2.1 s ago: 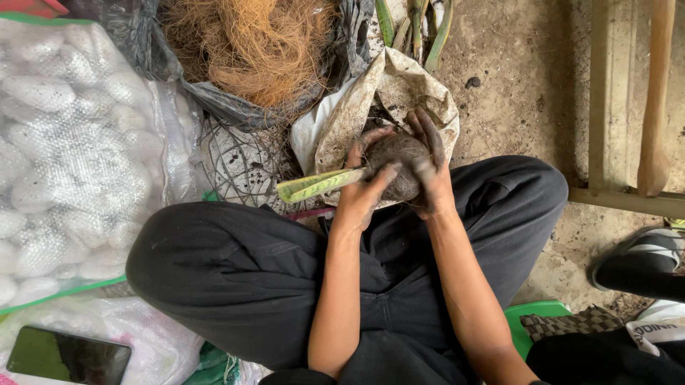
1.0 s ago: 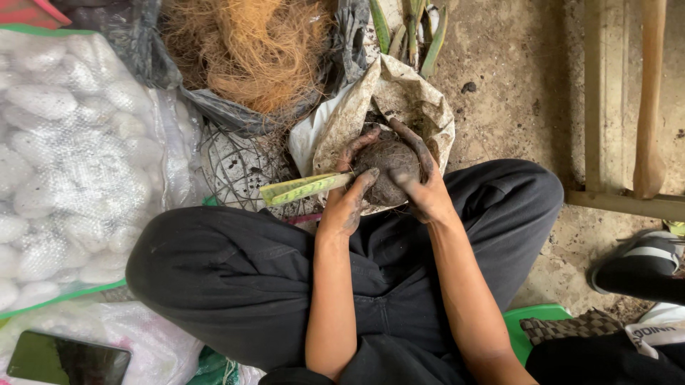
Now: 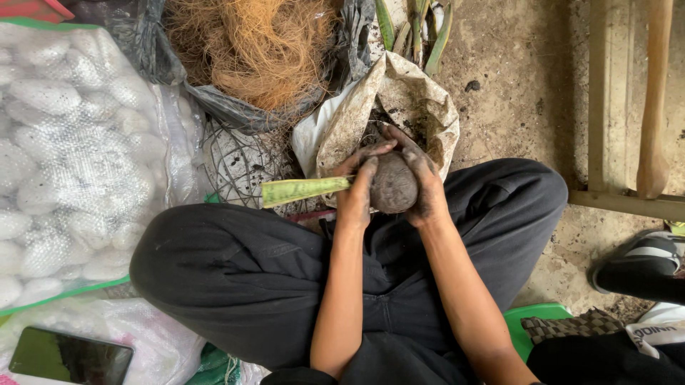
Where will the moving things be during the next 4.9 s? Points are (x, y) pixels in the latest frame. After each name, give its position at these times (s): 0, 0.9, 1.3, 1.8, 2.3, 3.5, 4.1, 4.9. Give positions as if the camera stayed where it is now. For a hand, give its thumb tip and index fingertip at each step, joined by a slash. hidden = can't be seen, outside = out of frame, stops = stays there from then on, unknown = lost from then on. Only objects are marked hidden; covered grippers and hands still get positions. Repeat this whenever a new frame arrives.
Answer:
left hand: (376, 159)/(386, 146) (360, 157)/(373, 144) (363, 159)/(370, 141) (365, 152)/(381, 144) (373, 156)/(377, 143) (380, 176)/(355, 122) (352, 156)/(370, 146) (367, 154)/(381, 143)
right hand: (410, 155)/(390, 132) (402, 177)/(397, 138) (417, 174)/(409, 127) (415, 181)/(405, 134) (404, 173)/(400, 128) (420, 155)/(391, 134) (426, 162)/(401, 129) (423, 167)/(410, 122)

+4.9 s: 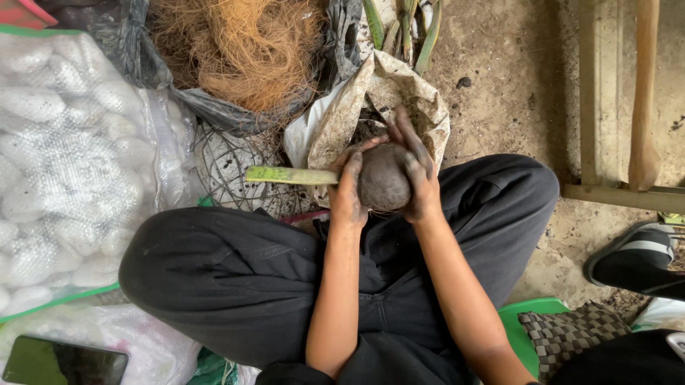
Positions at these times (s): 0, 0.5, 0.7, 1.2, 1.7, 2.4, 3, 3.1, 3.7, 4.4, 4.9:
left hand: (359, 153)/(373, 141) (371, 161)/(375, 142) (348, 150)/(368, 142) (370, 155)/(382, 138) (361, 155)/(363, 134) (369, 161)/(376, 143) (366, 156)/(375, 142) (371, 160)/(377, 138) (352, 149)/(369, 139) (344, 153)/(366, 144) (368, 159)/(378, 143)
right hand: (414, 165)/(401, 120) (410, 155)/(386, 127) (398, 176)/(393, 128) (415, 157)/(386, 129) (409, 154)/(393, 124) (409, 156)/(384, 126) (430, 152)/(394, 124) (416, 157)/(389, 127) (404, 170)/(392, 129) (396, 178)/(393, 130) (411, 160)/(388, 131)

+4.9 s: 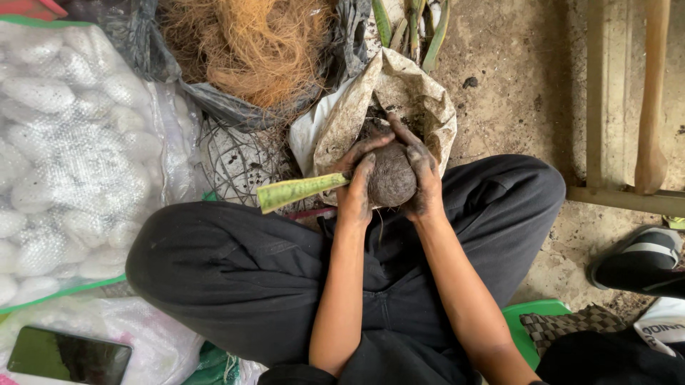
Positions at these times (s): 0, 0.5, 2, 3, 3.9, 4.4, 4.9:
soil ball with snake plant leaf: (390, 174) (383, 172) (383, 177) (394, 172) (394, 167) (403, 170) (369, 163)
left hand: (374, 157)/(384, 141) (359, 153)/(372, 143) (355, 149)/(377, 139) (415, 182)/(401, 133) (374, 154)/(372, 139) (383, 159)/(375, 131) (359, 176)/(345, 137)
right hand: (417, 159)/(395, 129) (399, 167)/(395, 130) (405, 180)/(399, 141) (424, 149)/(400, 130) (437, 159)/(415, 129) (444, 171)/(431, 122) (423, 162)/(395, 128)

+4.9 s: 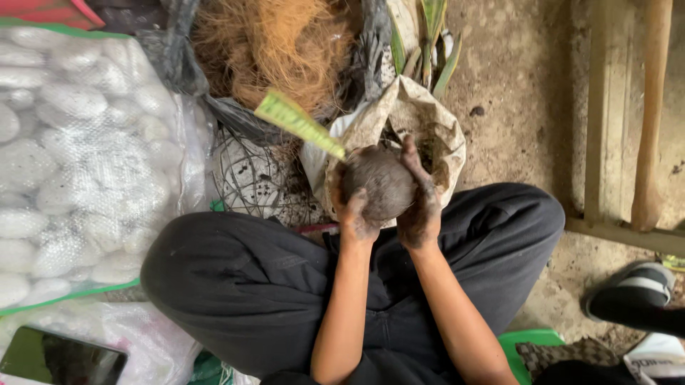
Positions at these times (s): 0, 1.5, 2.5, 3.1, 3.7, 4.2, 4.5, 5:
soil ball with snake plant leaf: (378, 184) (348, 173) (353, 179) (350, 181) (340, 130) (306, 113) (328, 136) (375, 220)
clump of coconut fiber: hidden (352, 26) (341, 78) (399, 54) (386, 85) (553, 70) (538, 105) (463, 178)
left hand: (367, 196)/(356, 156) (327, 183)/(313, 162) (330, 193)/(320, 150) (328, 193)/(318, 149) (299, 130)/(296, 63) (266, 115)/(277, 85) (304, 141)/(283, 93) (346, 205)/(359, 152)
right hand: (431, 188)/(405, 152) (340, 30)/outside (334, 110)/(345, 52) (401, 55)/(415, 37) (375, 94)/(383, 67) (583, 79)/(607, 58) (580, 104)/(575, 77) (522, 140)/(472, 129)

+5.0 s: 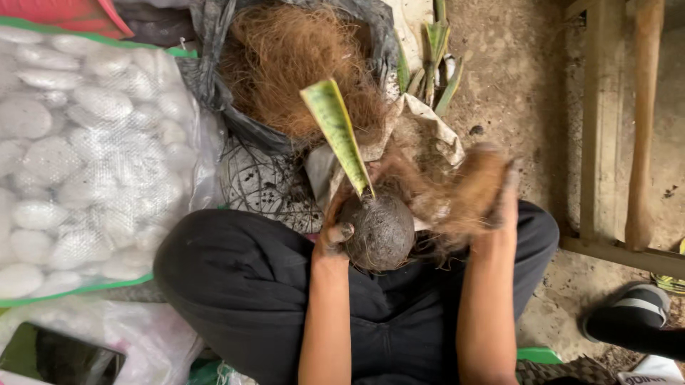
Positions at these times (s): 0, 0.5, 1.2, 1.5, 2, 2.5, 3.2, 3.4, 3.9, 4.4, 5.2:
soil ball with snake plant leaf: (377, 230) (373, 210) (356, 205) (378, 199) (387, 197) (382, 198) (387, 202) (387, 204) (382, 201) (381, 204) (390, 212)
clump of coconut fiber: (462, 192) (439, 177) (509, 215) (473, 277) (435, 240) (403, 233) (397, 218) (396, 219) (391, 216) (396, 222) (404, 228)
left hand: (350, 214)/(363, 164) (353, 211)/(373, 171) (331, 204)/(337, 145) (363, 200)/(364, 162) (370, 200)/(372, 170) (376, 203)/(374, 168) (374, 208)/(377, 167) (369, 209)/(373, 166) (361, 206)/(367, 169) (360, 211)/(363, 165) (373, 225)/(383, 179)
right hand: (519, 158)/(472, 146) (452, 215)/(457, 157) (506, 198)/(515, 169) (459, 224)/(468, 188) (445, 214)/(449, 190) (438, 184)/(469, 164) (401, 221)/(400, 205) (427, 201)/(419, 179) (429, 186)/(425, 163) (438, 186)/(438, 174) (420, 193)/(427, 176)

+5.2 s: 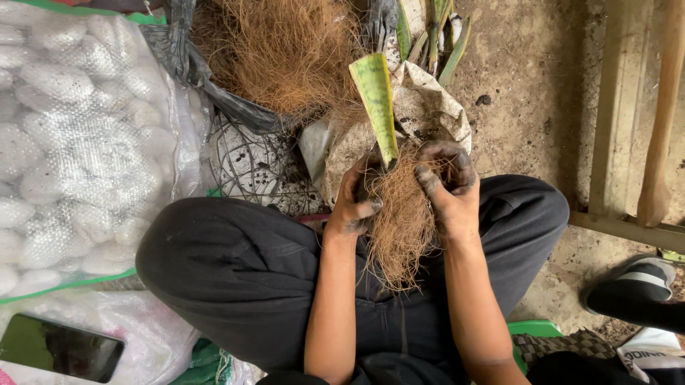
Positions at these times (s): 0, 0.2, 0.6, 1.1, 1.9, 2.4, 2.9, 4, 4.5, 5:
soil ball with snake plant leaf: (390, 192) (387, 190) (382, 185) (388, 179) (454, 206) (408, 184) (396, 185) (398, 191) (375, 180) (405, 188)
clump of coconut fiber: (405, 209) (404, 205) (390, 196) (401, 185) (407, 219) (408, 219) (398, 202) (413, 202) (384, 182) (412, 189)
left hand: (372, 206)/(382, 157) (375, 206)/(375, 161) (375, 194)/(373, 148) (382, 187)/(365, 138) (347, 162)/(377, 113) (386, 176)/(361, 140) (376, 163)/(363, 126) (368, 166)/(385, 164) (322, 152)/(358, 140) (376, 172)/(385, 156)
right hand: (421, 172)/(429, 152) (453, 167)/(461, 140) (371, 203)/(402, 143) (384, 220)/(415, 145) (474, 190)/(442, 145) (453, 182)/(437, 137) (390, 221)/(406, 156) (510, 179)/(457, 123) (382, 243)/(452, 155) (417, 194)/(437, 169)

